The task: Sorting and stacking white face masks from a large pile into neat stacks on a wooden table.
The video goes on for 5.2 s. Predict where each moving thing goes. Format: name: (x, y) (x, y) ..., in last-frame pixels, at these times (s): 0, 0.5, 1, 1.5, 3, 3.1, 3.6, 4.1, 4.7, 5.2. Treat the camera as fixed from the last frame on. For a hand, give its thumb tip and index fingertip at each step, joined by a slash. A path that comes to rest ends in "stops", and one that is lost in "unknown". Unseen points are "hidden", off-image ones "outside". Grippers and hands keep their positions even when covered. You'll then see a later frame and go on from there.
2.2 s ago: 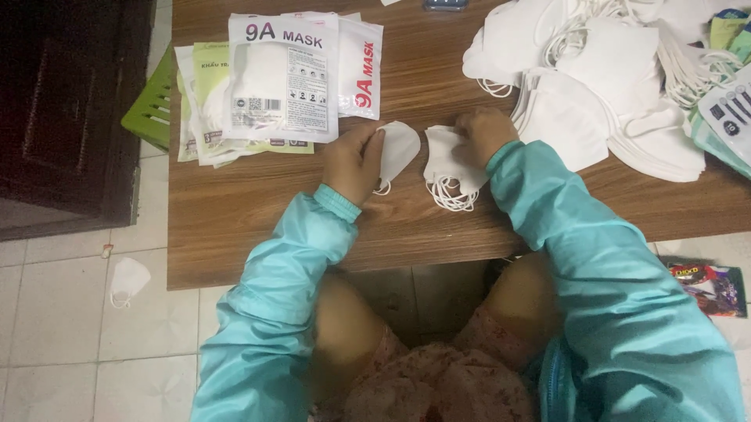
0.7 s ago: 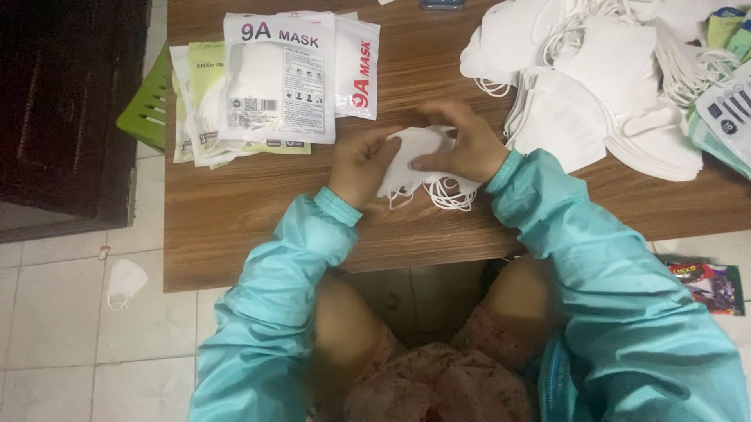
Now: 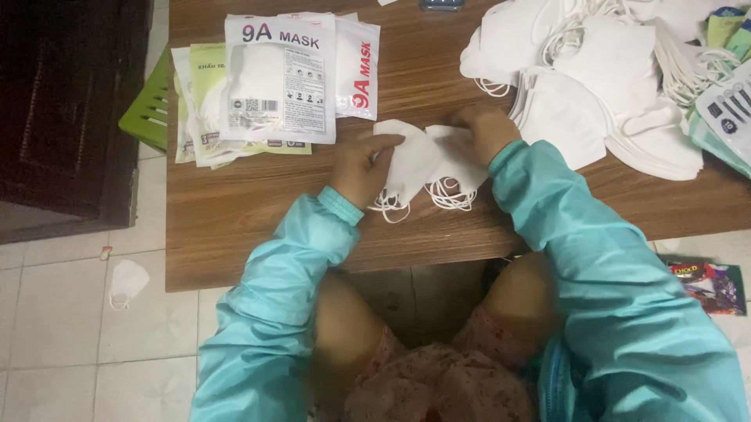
stack of white face masks: (399, 158) (395, 151) (387, 149) (396, 155) (413, 165) (414, 166) (414, 158) (418, 157) stops
white face mask: (455, 158) (455, 158) (453, 151) (445, 165) (420, 171) (420, 171) (433, 157) (432, 157) (430, 157) (426, 161)
left hand: (390, 145)/(403, 137) (387, 142)/(394, 133) (380, 137)/(386, 130) (415, 147)/(412, 140) (408, 141)/(414, 144) (409, 139)/(415, 141) (395, 134)/(403, 140) (398, 134)/(406, 137) (410, 144)/(416, 140) (401, 140)/(404, 124)
right hand: (444, 137)/(446, 120) (454, 149)/(458, 117) (459, 131)/(456, 121) (445, 145)/(442, 135) (427, 148)/(427, 119) (428, 148)/(429, 137) (451, 133)/(445, 119) (435, 138)/(438, 129) (427, 136)/(430, 128) (424, 135)/(428, 120)

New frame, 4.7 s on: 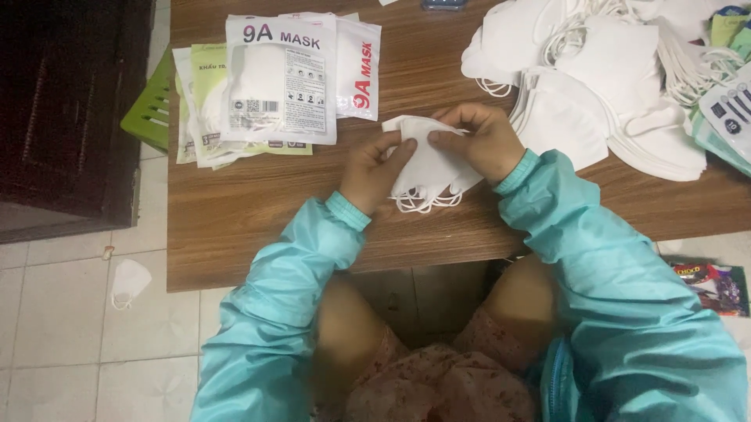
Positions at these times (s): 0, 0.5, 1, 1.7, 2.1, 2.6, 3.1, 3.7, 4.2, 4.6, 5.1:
stack of white face masks: (422, 158) (422, 162) (424, 176) (397, 157) (390, 153) (389, 154) (408, 169) (399, 157) (395, 155) (384, 150) (398, 160)
white face mask: (432, 158) (428, 162) (431, 182) hidden hidden hidden hidden hidden hidden hidden hidden
white face mask: hidden hidden hidden (453, 154) (449, 158) (448, 164) (424, 180) (405, 160) hidden hidden hidden
white face mask: hidden hidden hidden hidden hidden hidden hidden (455, 157) (453, 150) (467, 112) (430, 166)
left hand: (412, 145)/(418, 141) (403, 141)/(406, 125) (419, 151)/(431, 139) (379, 140)/(398, 131) (375, 137)/(387, 124) (400, 134)/(395, 125) (418, 145)/(420, 143) (393, 133)/(397, 128) (386, 130)/(391, 127) (371, 126)/(379, 128) (397, 131)/(407, 133)
right hand: (429, 137)/(432, 129) (426, 136)/(430, 122) (423, 149)/(421, 136) (453, 156)/(456, 119) (455, 137)/(453, 123) (446, 141)/(445, 131) (423, 155)/(420, 149) (457, 148)/(466, 122) (459, 139)/(463, 108) (481, 101)/(487, 99) (436, 155)/(437, 152)

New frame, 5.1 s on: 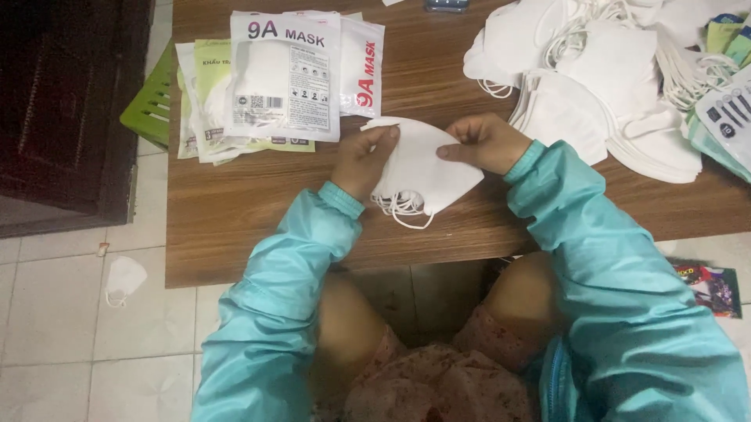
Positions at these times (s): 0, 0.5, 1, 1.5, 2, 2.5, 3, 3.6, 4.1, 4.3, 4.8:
stack of white face masks: (399, 158) (415, 162) (416, 161) (413, 160) (403, 150) (412, 165) (420, 163) (412, 161) (411, 159) (411, 158) (405, 155)
white face mask: hidden (560, 110) (560, 110) (546, 113) (490, 117) (444, 169) (427, 166) hidden hidden hidden hidden
white face mask: hidden hidden hidden hidden (492, 171) (492, 171) (492, 171) (492, 171) (492, 171) (492, 171) (480, 145)
left hand: (398, 129)/(408, 132) (403, 129)/(408, 128) (400, 132)/(411, 144) (398, 132)/(409, 144) (386, 124)/(394, 138) (413, 135)/(417, 137) (405, 135)/(409, 134) (401, 134)/(405, 130) (399, 133)/(404, 130) (398, 132)/(402, 128) (391, 132)/(397, 128)
right hand: (437, 154)/(438, 151) (462, 125)/(464, 112) (552, 120)/(576, 81) (565, 82)/(569, 79) (504, 90)/(519, 79) (434, 147)/(437, 138) (444, 136)/(443, 123) (490, 155)/(498, 120) (492, 153)/(497, 125) (504, 142)/(506, 129) (487, 127)/(487, 112)

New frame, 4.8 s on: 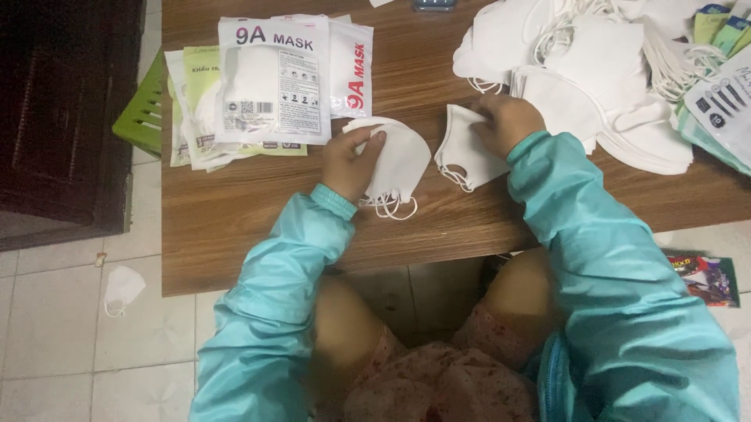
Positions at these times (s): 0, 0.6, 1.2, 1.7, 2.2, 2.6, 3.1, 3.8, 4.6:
stack of white face masks: (395, 157) (394, 158) (391, 158) (391, 158) (388, 156) (388, 155) (404, 172) (393, 147) (387, 153)
white face mask: (469, 145) (455, 164) (455, 164) (454, 166) (459, 147) (448, 168) (426, 181) (399, 149) hidden
white face mask: hidden hidden hidden hidden hidden (455, 114) (455, 114) (457, 151) (460, 120)
left hand: (381, 134)/(386, 130) (381, 133)/(386, 130) (380, 134)/(382, 131) (380, 134)/(383, 132) (376, 133)/(379, 130) (379, 131)/(383, 128) (406, 141)/(409, 141) (382, 132)/(384, 121) (371, 127)/(369, 120)
right hand: (477, 126)/(477, 111) (456, 154)/(460, 128) (458, 146)/(457, 128) (460, 150)/(460, 134) (463, 122)/(469, 107) (447, 148)/(443, 136) (417, 158)/(418, 154) (457, 132)/(470, 130) (476, 106)/(479, 94)

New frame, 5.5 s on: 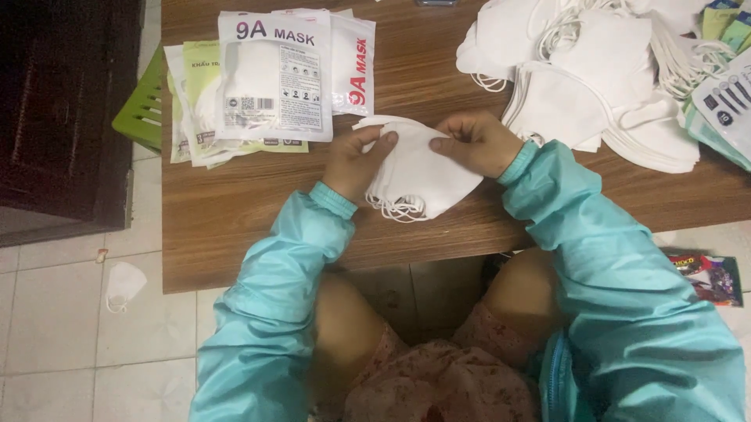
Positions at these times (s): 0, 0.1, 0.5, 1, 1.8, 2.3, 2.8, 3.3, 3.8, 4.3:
white face mask: hidden hidden (552, 103) (552, 103) (514, 101) (498, 134) (517, 120) stops
left hand: (398, 135)/(403, 134) (402, 137)/(406, 136) (406, 140)/(408, 137) (397, 141)/(401, 133) (389, 136)/(392, 129) (381, 132)/(385, 125) stops
right hand: (430, 144)/(426, 145) (429, 145)/(426, 145) (425, 149)/(424, 152) (536, 110)/(562, 67) (525, 79)/(524, 66) (496, 102)/(496, 93) (525, 120)/(544, 93) (531, 118)/(551, 87) (557, 97)/(552, 85) (549, 95)/(545, 75)

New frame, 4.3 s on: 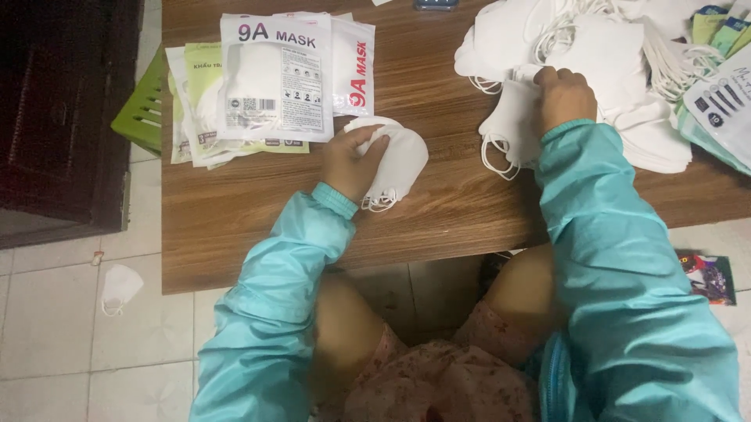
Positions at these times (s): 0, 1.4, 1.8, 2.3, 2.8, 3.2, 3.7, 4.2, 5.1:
stack of white face masks: (395, 158) (395, 159) (396, 159) (392, 159) (404, 169) (408, 171) (409, 167) (424, 169) (421, 165)
white face mask: (514, 122) (511, 123) (510, 123) (473, 136) (431, 173) (426, 178) (415, 171) hidden hidden
white face mask: hidden hidden hidden hidden (531, 120) (531, 120) (509, 125) (509, 127) (459, 158)
left hand: (384, 137)/(389, 130) (384, 139)/(386, 131) (385, 138)/(386, 130) (382, 135)/(387, 132) (397, 140)/(399, 139) (407, 148)/(405, 142) (393, 141)/(397, 141) (408, 144)/(410, 141) (410, 134)/(412, 129)
right hand: (546, 101)/(541, 81) (534, 122)/(545, 92) (547, 111)/(544, 94) (485, 106)/(490, 102) (431, 151)/(431, 142) (426, 151)/(425, 145) (515, 104)/(524, 86) (531, 108)/(539, 100) (456, 135)/(460, 128)

